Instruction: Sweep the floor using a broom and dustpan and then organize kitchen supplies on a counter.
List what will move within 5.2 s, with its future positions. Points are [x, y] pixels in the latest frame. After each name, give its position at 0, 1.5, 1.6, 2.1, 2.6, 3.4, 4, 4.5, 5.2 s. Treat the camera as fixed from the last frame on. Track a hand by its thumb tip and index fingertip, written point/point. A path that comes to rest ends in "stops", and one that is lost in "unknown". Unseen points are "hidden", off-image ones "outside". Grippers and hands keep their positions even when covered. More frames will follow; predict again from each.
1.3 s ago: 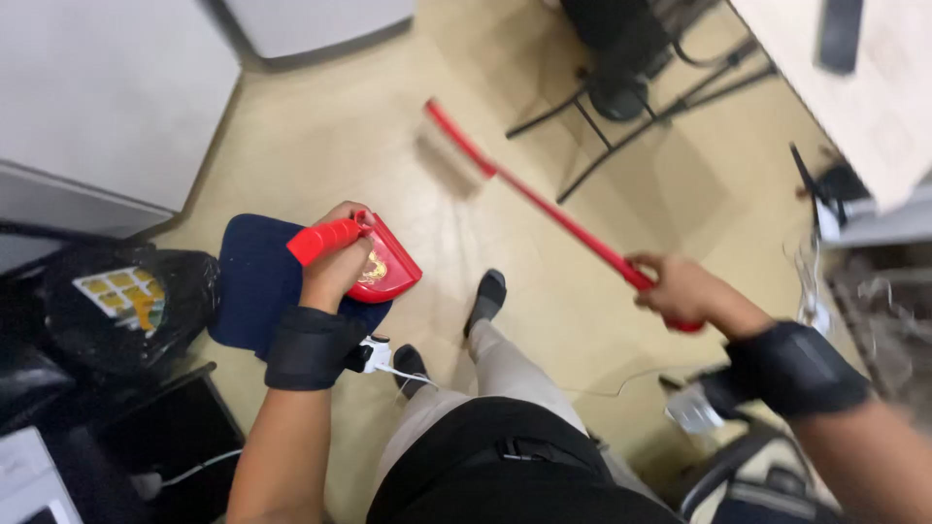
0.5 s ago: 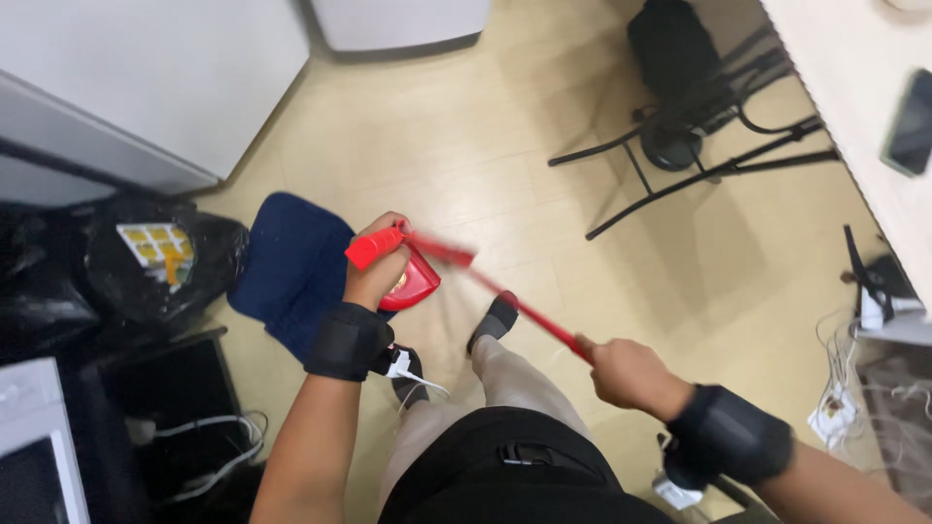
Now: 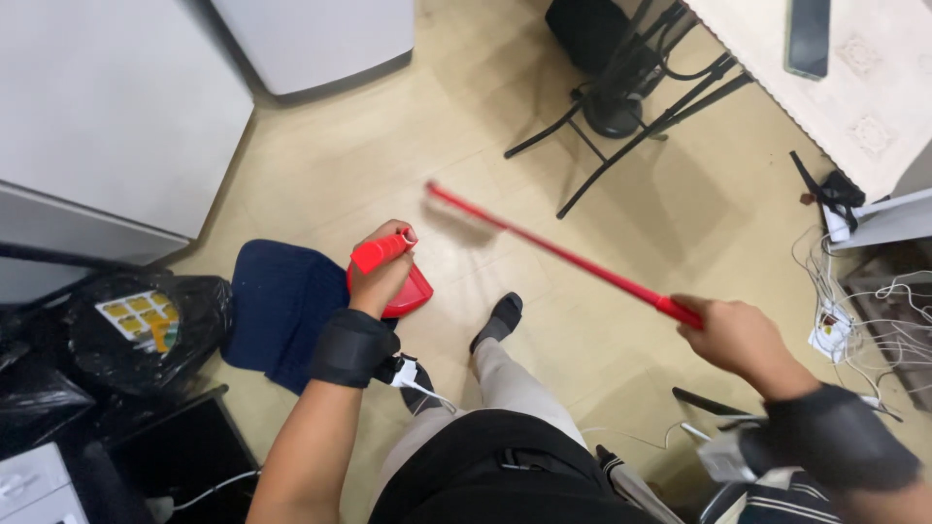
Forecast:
red broom: [546, 246] [721, 358] [758, 377] [805, 438] [749, 403] [807, 400] [752, 381] [686, 344] [769, 386]
red long-handled dustpan: [405, 288] [503, 261] [533, 265] [678, 292] [701, 292] [705, 273] [688, 271] [672, 262] [670, 232]
left hand: [408, 249]/[411, 242] [517, 278]/[528, 278] [542, 287]/[557, 284] [664, 282]/[673, 278] [712, 268]/[730, 265] [716, 249]/[733, 246] [710, 252]/[726, 252] [703, 249]/[718, 248] [676, 217]/[694, 218]
right hand: [678, 331]/[672, 300] [858, 508]/[862, 485] [863, 512]/[874, 499] [815, 497]/[818, 500] [775, 520]/[776, 509] [862, 512]/[865, 510] [786, 487]/[787, 480] [788, 466]/[778, 456] [821, 493]/[824, 486]

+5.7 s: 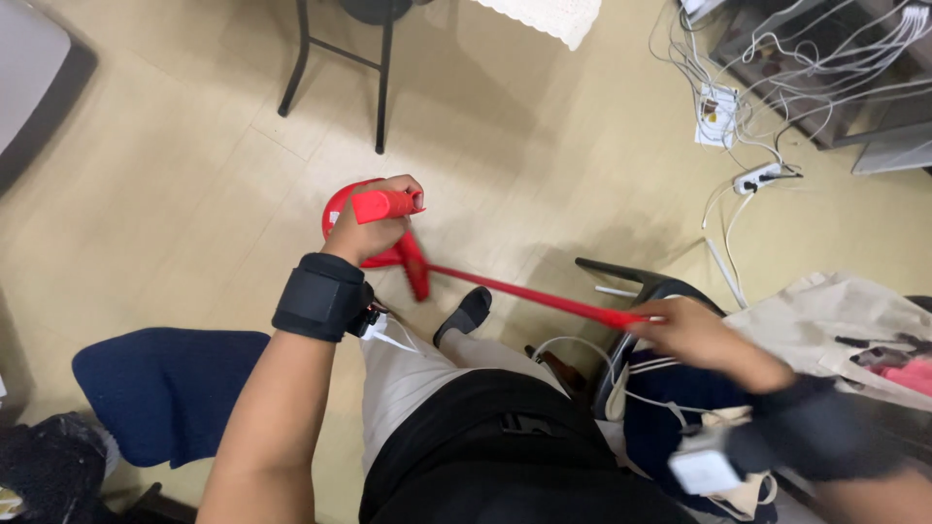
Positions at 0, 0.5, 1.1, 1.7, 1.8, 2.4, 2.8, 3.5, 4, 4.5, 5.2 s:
red broom: [498, 287] [576, 270] [530, 249] [521, 243] [496, 261] [494, 276] [647, 226] [692, 176] [540, 241] [531, 237] [459, 300]
red long-handled dustpan: [364, 221] [389, 251] [381, 255] [364, 246] [362, 251] [361, 245] [377, 226] [396, 199] [382, 218] [338, 257] [324, 298]
left hand: [402, 217]/[416, 207] [413, 217]/[422, 206] [390, 214]/[396, 203] [357, 204]/[363, 197] [358, 204]/[364, 195] [363, 202]/[367, 190] [367, 192]/[372, 179] [334, 194]/[329, 200] [338, 179]/[330, 182] [307, 214]/[302, 222] [305, 253]/[303, 255]
right hand: [634, 330]/[630, 322] [677, 344]/[679, 321] [710, 282]/[704, 271] [598, 300]/[608, 289] [579, 314]/[583, 295] [635, 326]/[625, 304] [792, 303]/[787, 279] [697, 227]/[700, 227] [630, 334]/[630, 312] [689, 336]/[690, 307] [589, 358]/[582, 328]

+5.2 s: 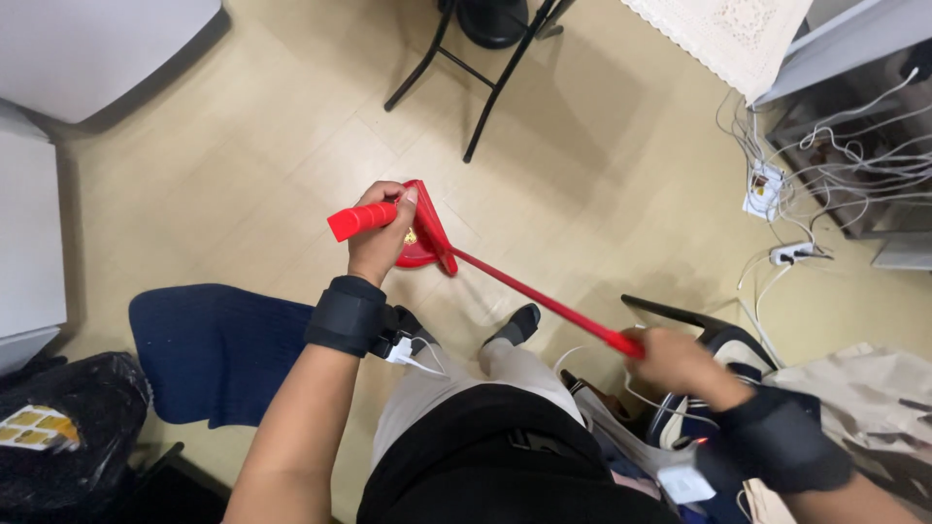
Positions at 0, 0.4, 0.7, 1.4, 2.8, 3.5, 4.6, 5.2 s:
red broom: [513, 284] [652, 248] [764, 182] [673, 173] [793, 131] [796, 79] [701, 197] [616, 304]
red long-handled dustpan: [415, 240] [431, 218] [467, 205] [465, 216] [684, 137] [722, 84] [561, 253] [486, 264]
left hand: [412, 193]/[407, 195] [411, 176]/[399, 178] [422, 155]/[410, 159] [419, 210]/[408, 211] [653, 114]/[638, 113] [710, 113]/[704, 107] [571, 194]/[560, 195] [560, 212]/[548, 208]
right hand: [629, 365]/[625, 337] [820, 324]/[813, 301] [847, 260]/[859, 255] [720, 248]/[728, 234] [826, 223]/[840, 209] [797, 132]/[801, 132] [752, 274]/[760, 268] [775, 372]/[766, 348]

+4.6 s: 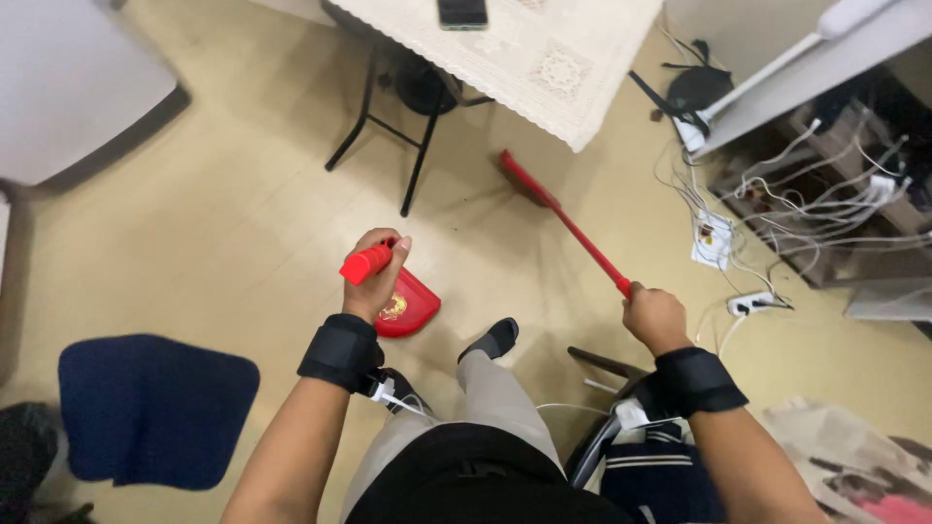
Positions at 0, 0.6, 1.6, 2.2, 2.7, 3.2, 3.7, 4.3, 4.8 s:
red broom: [572, 229] [478, 346] [409, 368] [248, 468] [192, 437] [210, 356] outside outside [57, 402]
red long-handled dustpan: [400, 303] [325, 317] [231, 429] outside outside outside outside outside outside
left hand: [404, 243]/[396, 244] [388, 263]/[380, 259] [190, 409]/[191, 408] [56, 521]/[62, 518] outside outside outside outside outside
right hand: [625, 302]/[634, 295] [622, 409]/[616, 383] [554, 394]/[564, 358] [345, 467]/[351, 437] [264, 443]/[284, 398] [249, 350]/[249, 332] [143, 498]/[147, 491] [73, 501]/[65, 482] [74, 351]/[71, 337]

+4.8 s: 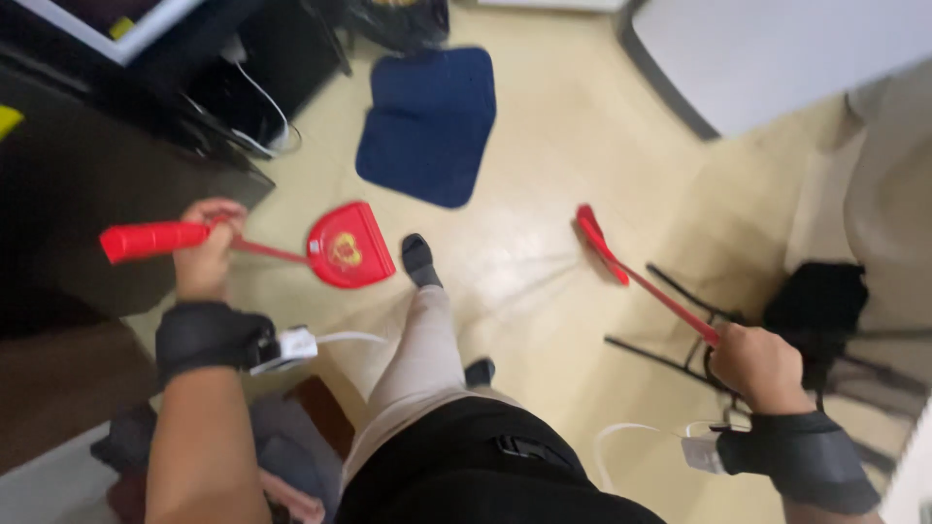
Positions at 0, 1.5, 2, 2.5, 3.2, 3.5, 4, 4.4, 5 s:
red broom: [650, 288] hidden hidden [704, 95] [677, 105] stops
red long-handled dustpan: [341, 247] outside stops
navy blue floor mat: [427, 125] [427, 125] outside outside outside outside outside outside outside
left hand: [233, 226]/[232, 210] [419, 126]/[420, 124] [463, 96]/[434, 114] outside [371, 65]/[362, 50] [386, 88]/[381, 73] [381, 83]/[378, 65] [414, 68]/[397, 48] [424, 65]/[412, 59]

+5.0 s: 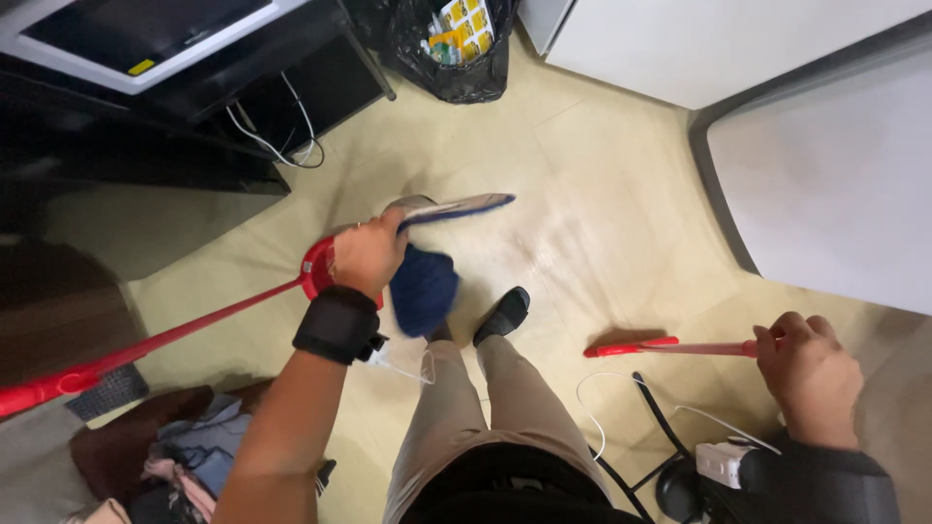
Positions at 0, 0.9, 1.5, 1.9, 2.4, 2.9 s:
navy blue floor mat: [428, 255] [447, 224] [436, 230] [450, 225] [469, 255] [461, 279]
left hand: [406, 229]/[393, 219] [430, 205]/[419, 192] [424, 208]/[413, 194] [434, 212]/[422, 199] [445, 235]/[438, 217] [457, 257]/[458, 234]

